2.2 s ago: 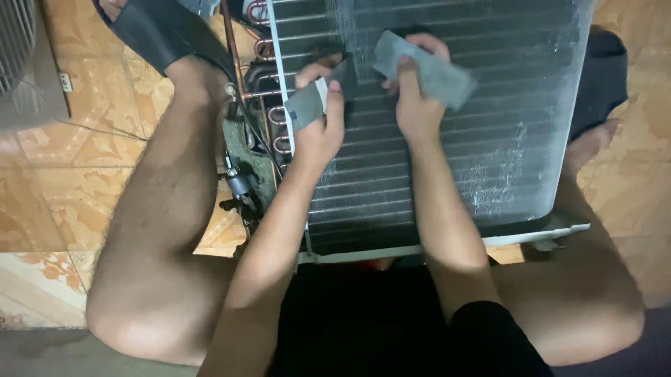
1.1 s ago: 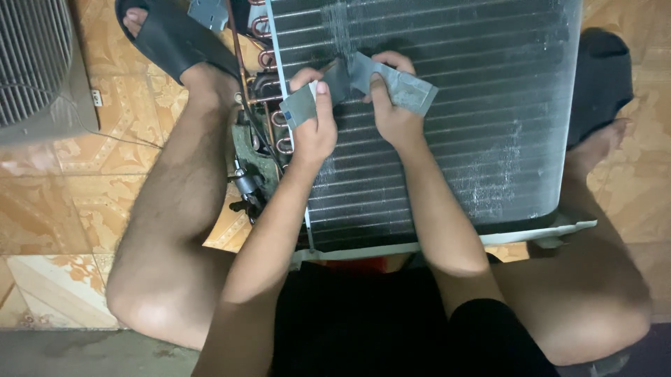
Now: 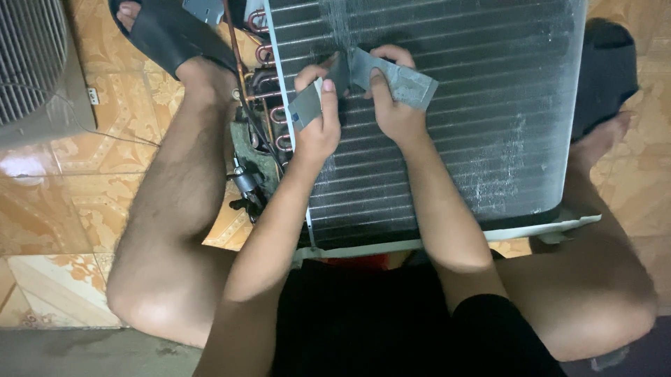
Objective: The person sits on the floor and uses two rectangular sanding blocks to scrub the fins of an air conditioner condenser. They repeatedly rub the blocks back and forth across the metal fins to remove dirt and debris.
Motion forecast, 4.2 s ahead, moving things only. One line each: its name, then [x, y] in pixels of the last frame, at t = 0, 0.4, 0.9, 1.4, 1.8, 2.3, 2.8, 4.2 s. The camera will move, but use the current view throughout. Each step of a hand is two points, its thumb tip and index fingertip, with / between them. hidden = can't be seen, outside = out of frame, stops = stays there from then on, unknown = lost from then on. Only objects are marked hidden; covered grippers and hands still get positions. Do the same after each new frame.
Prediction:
gray rectangular plate with white band: [318, 94] [320, 94] [316, 96] [322, 97] [321, 95] [321, 98] [322, 96] [348, 107]
plain light gray rectangular plate: [393, 80] [395, 79] [410, 75] [405, 76] [417, 65] [458, 69] [499, 79] [438, 87]
left hand: [328, 84]/[327, 71] [330, 88]/[329, 73] [324, 88]/[323, 73] [340, 89]/[334, 72] [338, 90]/[333, 72] [334, 92]/[335, 76] [331, 93]/[334, 76] [363, 103]/[361, 97]
right hand: [376, 75]/[377, 53] [377, 75]/[377, 51] [392, 67]/[395, 46] [386, 69]/[385, 53] [393, 65]/[403, 31] [438, 65]/[459, 33] [486, 85]/[489, 75] [429, 78]/[429, 66]

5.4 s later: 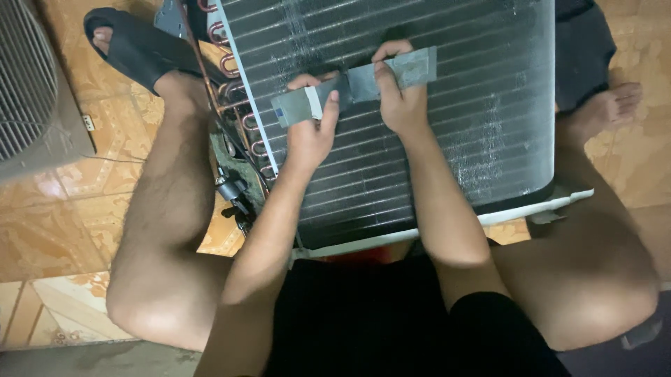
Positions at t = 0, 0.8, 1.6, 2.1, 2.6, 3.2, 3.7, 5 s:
plain light gray rectangular plate: [392, 74] [392, 78] [387, 80] [388, 79] [383, 80] [383, 76] [406, 66] [395, 68]
left hand: [332, 96]/[322, 86] [334, 106]/[322, 91] [319, 104]/[306, 92] [323, 104]/[311, 91] [323, 103]/[311, 90] [324, 103]/[321, 89] [324, 103]/[321, 90] [334, 101]/[330, 88]
right hand: [380, 69]/[374, 59] [377, 72]/[368, 58] [379, 71]/[371, 67] [377, 71]/[370, 70] [373, 72]/[366, 70] [369, 72]/[361, 72] [396, 59]/[389, 53] [393, 49]/[375, 58]

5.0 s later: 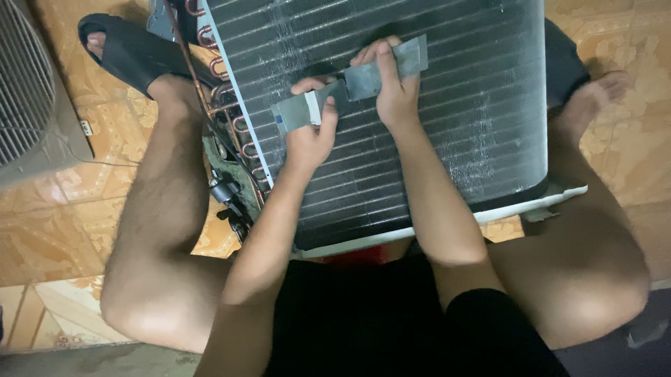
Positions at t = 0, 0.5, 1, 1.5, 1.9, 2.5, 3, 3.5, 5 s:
gray rectangular plate with white band: [310, 107] [311, 107] [314, 105] [313, 105] [312, 106] [310, 110] [310, 108] [294, 107] [306, 103]
left hand: [328, 101]/[323, 88] [332, 102]/[324, 88] [330, 102]/[325, 87] [332, 101]/[325, 85] [331, 103]/[325, 87] [330, 105]/[322, 90] [331, 104]/[323, 89] [313, 103]/[306, 88] [333, 98]/[316, 85]
right hand: [385, 49]/[368, 58] [379, 52]/[365, 61] [378, 50]/[365, 58] [381, 47]/[370, 45] [382, 45]/[376, 35] [430, 39]/[388, 33] [457, 34]/[409, 54] [451, 27]/[406, 39] [386, 55]/[378, 63]

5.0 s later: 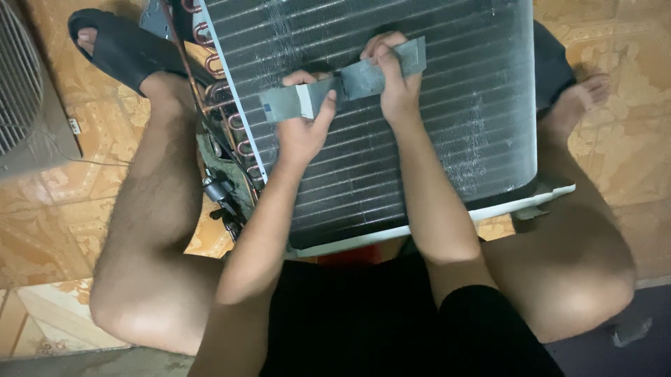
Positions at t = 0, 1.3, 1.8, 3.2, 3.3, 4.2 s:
plain light gray rectangular plate: [384, 68] [383, 68] [394, 64] [404, 68] stops
left hand: [330, 96]/[312, 82] [319, 99]/[320, 84] [314, 98]/[313, 82] [320, 104]/[315, 84] stops
right hand: [381, 53]/[374, 60] [371, 53]/[373, 52] [382, 51]/[387, 54] [404, 49]/[407, 67] stops

